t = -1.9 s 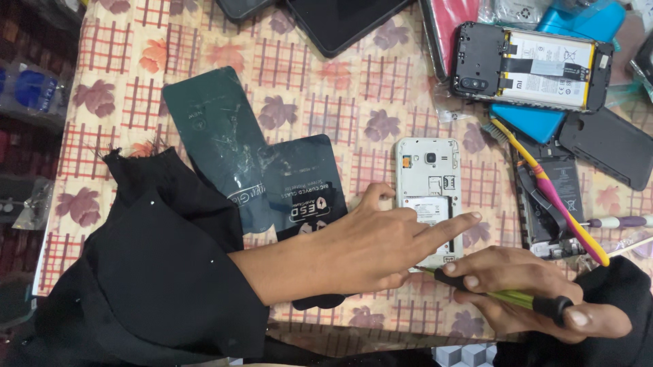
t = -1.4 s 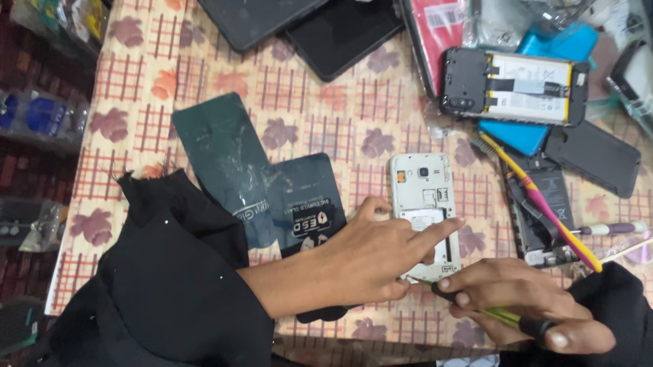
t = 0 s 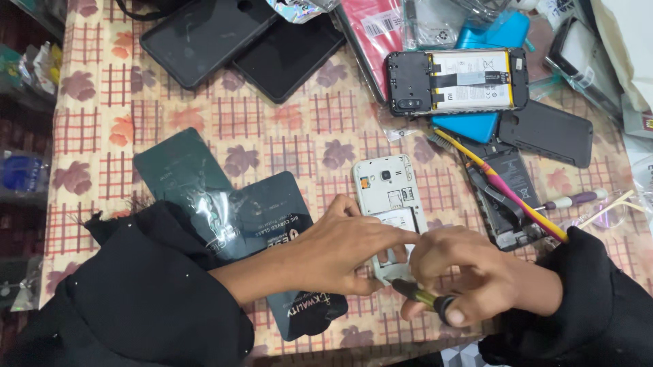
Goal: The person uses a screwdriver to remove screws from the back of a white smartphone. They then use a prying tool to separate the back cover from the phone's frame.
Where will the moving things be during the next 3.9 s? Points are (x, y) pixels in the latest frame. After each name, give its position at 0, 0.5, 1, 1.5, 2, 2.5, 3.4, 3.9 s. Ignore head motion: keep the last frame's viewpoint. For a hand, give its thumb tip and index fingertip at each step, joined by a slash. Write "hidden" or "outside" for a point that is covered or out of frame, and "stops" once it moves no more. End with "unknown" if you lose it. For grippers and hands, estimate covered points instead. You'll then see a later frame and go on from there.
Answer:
green and black screwdriver: (420, 295) (422, 287) (430, 305) (426, 288) (419, 292) (425, 296) (414, 298) (482, 201)
left hand: (376, 293)/(417, 236) (376, 299)/(421, 225) (382, 299)/(420, 229) (376, 288)/(418, 228) (377, 294)/(394, 248) (381, 292)/(416, 235) (380, 297)/(414, 240) (384, 295)/(419, 241)
right hand: (439, 321)/(433, 295) (411, 299)/(449, 293) (439, 320)/(449, 318) (418, 301)/(453, 286) (424, 308)/(461, 300) (410, 298)/(429, 287) (421, 308)/(424, 286) (475, 226)/(516, 133)

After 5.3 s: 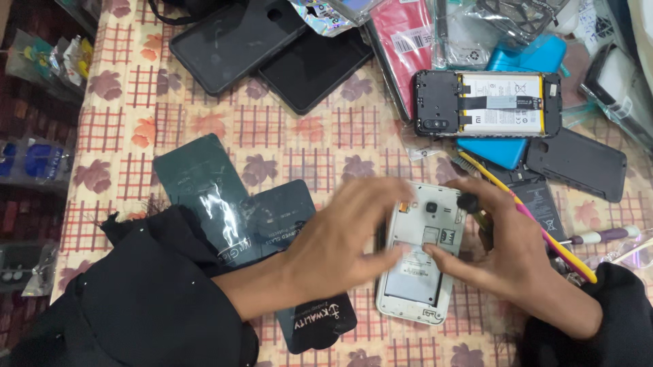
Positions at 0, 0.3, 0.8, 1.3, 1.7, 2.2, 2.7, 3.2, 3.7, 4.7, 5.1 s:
white smartphone with back cover off: (420, 253) (411, 257) (407, 267) (395, 276) (398, 295) stops
green and black screwdriver: (480, 220) (470, 221) (498, 239) (529, 259) (479, 230) (515, 240) (502, 239) (496, 250) (497, 237) (496, 249) (506, 249)
left hand: (409, 251)/(408, 195) (390, 230)/(399, 184) (386, 228)/(389, 158) (390, 233)/(388, 173) (397, 256)/(413, 223) (399, 255)/(407, 226) (400, 256)/(407, 227) stops
right hand: (432, 251)/(468, 183) (422, 256)/(456, 197) (449, 245)/(475, 197) (532, 266)/(594, 259) (460, 254)/(506, 220) (478, 254)/(576, 249) (473, 258)/(542, 249) (498, 258)/(559, 252) (461, 254)/(532, 229) (554, 262)/(475, 237) (570, 246)/(476, 238)

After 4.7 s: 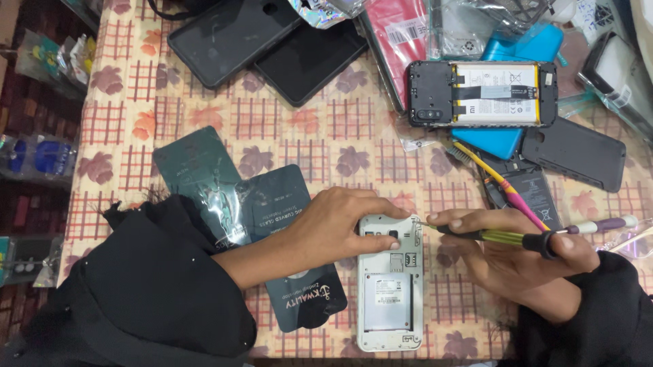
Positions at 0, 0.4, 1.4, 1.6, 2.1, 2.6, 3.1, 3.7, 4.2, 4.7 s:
green and black screwdriver: (492, 236) (503, 236) (512, 234) (464, 190) (513, 177) (561, 163) stops
purple and white screwdriver: (596, 226) (596, 226) (596, 226) (596, 226) (596, 226) (596, 226) (626, 182) (637, 246) (551, 238) (496, 204)
left hand: (391, 245)/(401, 217) (392, 245)/(403, 217) (393, 246)/(403, 218) (392, 248)/(402, 218) (388, 245)/(402, 216) (393, 246)/(400, 215) (392, 246)/(398, 216) (390, 246)/(397, 216) (391, 247)/(399, 186) (393, 246)/(388, 212)
right hand: (547, 246)/(471, 224) (565, 231)/(472, 226) (520, 261)/(483, 210) (469, 216)/(460, 165) (539, 159)/(557, 113) (612, 191)/(618, 149) (625, 192)/(632, 177) (608, 261)/(614, 232) (549, 256)/(553, 229) (487, 201)/(495, 187)

